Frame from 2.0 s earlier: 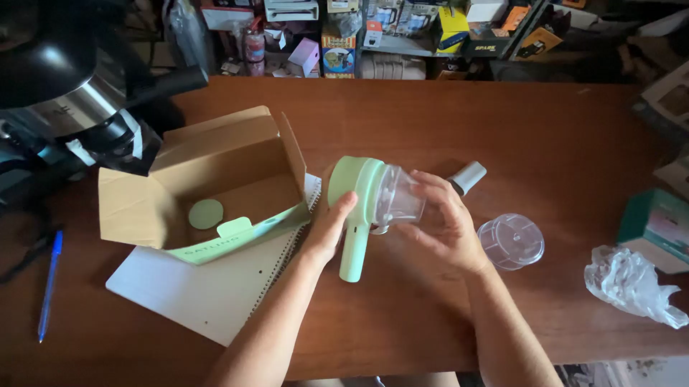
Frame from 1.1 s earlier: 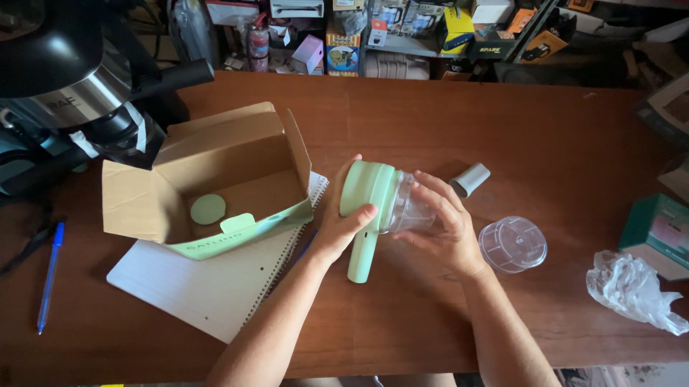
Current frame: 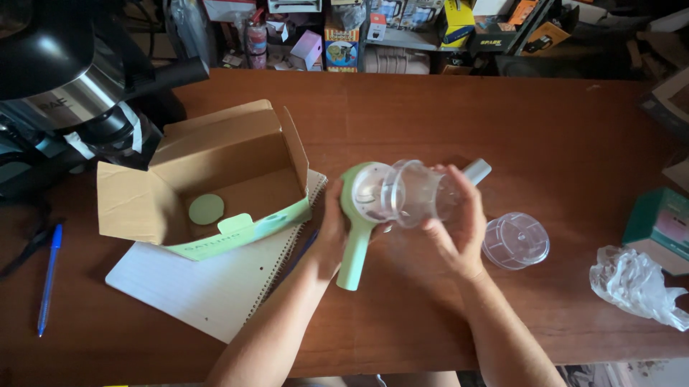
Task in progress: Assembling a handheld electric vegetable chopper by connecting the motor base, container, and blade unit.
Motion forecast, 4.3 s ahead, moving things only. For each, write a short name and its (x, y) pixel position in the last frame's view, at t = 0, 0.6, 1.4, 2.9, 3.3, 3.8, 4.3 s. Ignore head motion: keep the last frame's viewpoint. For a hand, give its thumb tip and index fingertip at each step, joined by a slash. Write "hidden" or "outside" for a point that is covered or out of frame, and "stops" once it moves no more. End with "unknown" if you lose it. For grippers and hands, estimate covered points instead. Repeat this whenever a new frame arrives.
clear plastic funnel-shaped feed tube: (420, 195) (424, 209) hidden hidden hidden hidden hidden
clear plastic chopper bowl: (516, 241) (516, 241) (407, 213) (409, 203) (411, 203) (408, 202) (405, 203)
left hand: (342, 173)/(377, 187) (315, 170)/(360, 186) (326, 170)/(367, 184) (366, 216)/(340, 154) (372, 221)/(344, 157) (365, 212)/(337, 154) (365, 213)/(340, 157)
right hand: (421, 224)/(453, 165) (420, 222)/(438, 173) (387, 243)/(400, 185) (412, 207)/(414, 156) (409, 214)/(414, 157) (400, 219)/(417, 154) (401, 220)/(421, 156)

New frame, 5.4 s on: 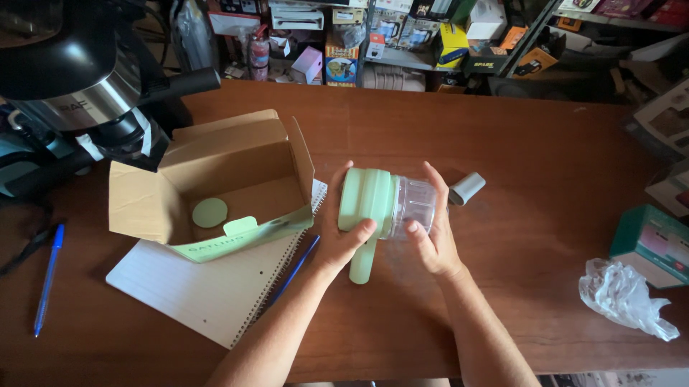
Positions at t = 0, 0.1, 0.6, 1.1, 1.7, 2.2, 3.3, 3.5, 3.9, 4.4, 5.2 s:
mint green chopper motor base with handle: (365, 207) (365, 208) (365, 207) (364, 207) (368, 210) (370, 212) (355, 208) (355, 206) (354, 209) (359, 214) (376, 228)
clear plastic chopper bowl: (413, 209) (413, 208) (412, 208) (410, 209) (416, 211) (418, 214) (420, 210) (425, 206) (423, 201) (409, 215) (425, 225)
left hand: (373, 223)/(347, 162) (373, 223)/(348, 163) (373, 220)/(348, 162) (370, 219)/(347, 164) (365, 219)/(355, 165) (366, 226)/(356, 168) (346, 208)/(336, 160) (329, 196)/(338, 160) (315, 185)/(353, 180) (350, 197)/(348, 162) (390, 214)/(367, 168)
right hand: (408, 226)/(428, 163) (407, 225)/(426, 163) (406, 224)/(426, 163) (404, 224)/(424, 164) (406, 233)/(431, 169) (407, 242)/(431, 170) (435, 223)/(434, 157) (452, 210)/(439, 157) (458, 199)/(436, 158) (402, 250)/(429, 170) (413, 260)/(439, 178)

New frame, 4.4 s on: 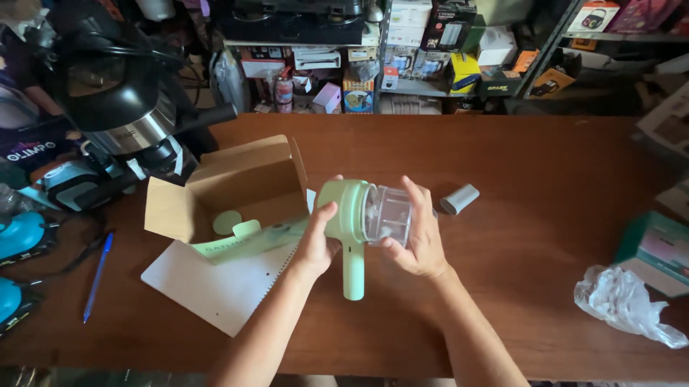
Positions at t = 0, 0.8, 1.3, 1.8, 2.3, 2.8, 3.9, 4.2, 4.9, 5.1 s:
mint green chopper motor base with handle: (347, 217) (357, 226) (359, 223) (352, 223) (353, 226) (352, 229) (349, 212) (347, 209) (363, 214) (358, 216)
clear plastic chopper bowl: (389, 216) (402, 224) (400, 219) (397, 219) (395, 218) (394, 219) (400, 217) (388, 258) (387, 233) (387, 233)
left hand: (335, 200)/(339, 173) (366, 212)/(351, 176) (360, 187)/(343, 147) (372, 212)/(355, 177) (369, 215)/(349, 179) (369, 227)/(347, 184) (322, 186)/(356, 200) (320, 179)/(355, 194) (343, 184)/(365, 182) (351, 197)/(360, 175)
right hand: (382, 247)/(406, 176) (391, 254)/(415, 183) (399, 223)/(400, 176) (397, 226)/(398, 177) (388, 222)/(391, 179) (388, 229)/(395, 176) (396, 226)/(402, 177) (381, 285)/(383, 223) (377, 229)/(388, 179) (373, 223)/(370, 188)

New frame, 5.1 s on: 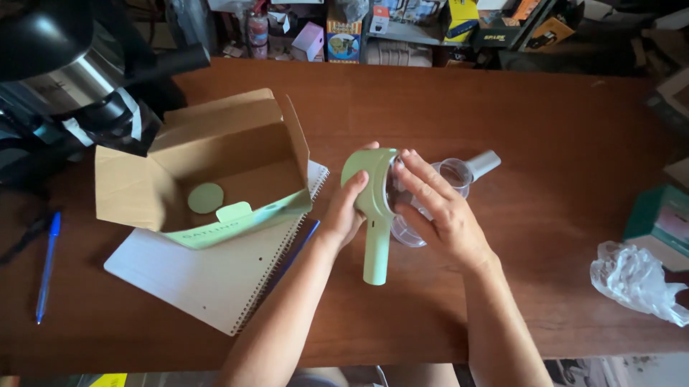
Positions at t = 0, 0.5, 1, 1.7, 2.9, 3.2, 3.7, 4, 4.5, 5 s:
mint green chopper motor base with handle: (372, 195) (370, 190) (368, 192) (384, 198) (375, 198) (376, 198) (373, 192) (378, 195) (380, 200) (399, 194)
left hand: (366, 173)/(372, 144) (379, 186)/(357, 142) (368, 180)/(361, 141) (396, 216)/(379, 156) (344, 185)/(374, 145) (346, 185)/(376, 145) (363, 200)/(368, 140) (350, 187)/(372, 148) (350, 179)/(389, 177) (389, 237)/(370, 149)
right hand: (396, 207)/(396, 166) (402, 201)/(394, 163) (390, 217)/(395, 163) (408, 226)/(422, 158) (375, 233)/(447, 145) (373, 232)/(443, 145) (377, 231)/(411, 155) (373, 240)/(408, 152) (402, 199)/(397, 162) (401, 236)/(410, 165)

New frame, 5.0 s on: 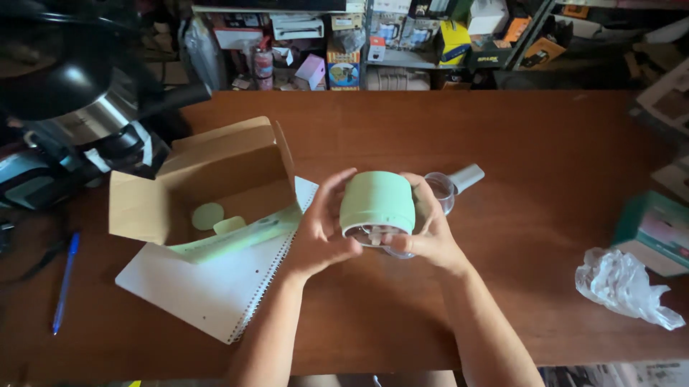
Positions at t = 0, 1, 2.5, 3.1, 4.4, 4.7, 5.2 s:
mint green chopper motor base with handle: (378, 206) (379, 218) (345, 264) (364, 280) (372, 301) (369, 308) (369, 311)
clear plastic chopper bowl: (401, 243) (401, 243) (405, 233) (428, 314) (425, 310) (423, 319) (423, 313)
left hand: (368, 246)/(351, 167) (375, 256)/(357, 185) (358, 299)/(305, 249) (389, 315)/(329, 271) (387, 347)/(341, 295) (395, 356)/(339, 259) (390, 359)/(350, 267)
right hand: (380, 245)/(388, 180) (385, 256)/(388, 186) (384, 245)/(414, 228) (417, 355)/(461, 278) (438, 334)/(451, 269) (435, 344)/(444, 275) (445, 337)/(441, 266)

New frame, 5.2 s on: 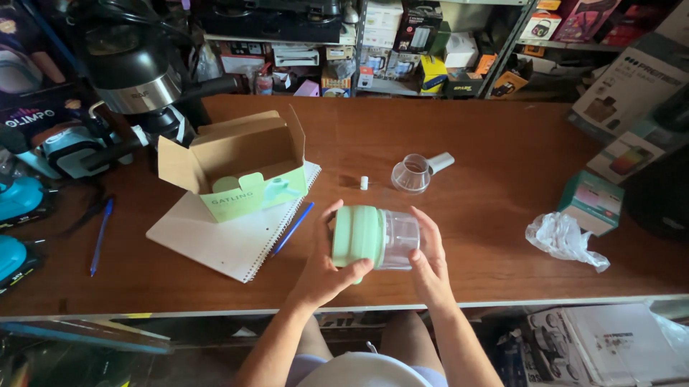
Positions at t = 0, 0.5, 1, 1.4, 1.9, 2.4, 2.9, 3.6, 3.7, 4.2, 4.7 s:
mint green chopper motor base with handle: (357, 238) (367, 259) (367, 275) (374, 281) (373, 284) (374, 284) (362, 280) (363, 282) (363, 283) (359, 289) (361, 293)
clear plastic chopper bowl: (399, 240) (409, 261) (416, 278) (422, 284) (419, 287) (421, 285) (410, 280) (411, 284) (411, 284) (406, 295) (413, 293)
left hand: (374, 270)/(342, 207) (379, 286)/(359, 229) (383, 314)/(363, 251) (387, 323)/(369, 265) (386, 327)/(367, 268) (387, 325)/(367, 265) (379, 323)/(356, 265) (378, 325)/(358, 266) (378, 326)/(359, 266) (376, 334)/(360, 259) (375, 335)/(353, 299)
right hand: (416, 252)/(413, 209) (428, 256)/(413, 233) (427, 283)/(412, 251) (451, 261)/(413, 262) (428, 276)/(414, 267) (425, 279)/(411, 262) (407, 302)/(411, 250) (394, 320)/(403, 264) (395, 322)/(403, 265) (386, 330)/(398, 282) (421, 335)/(423, 264)

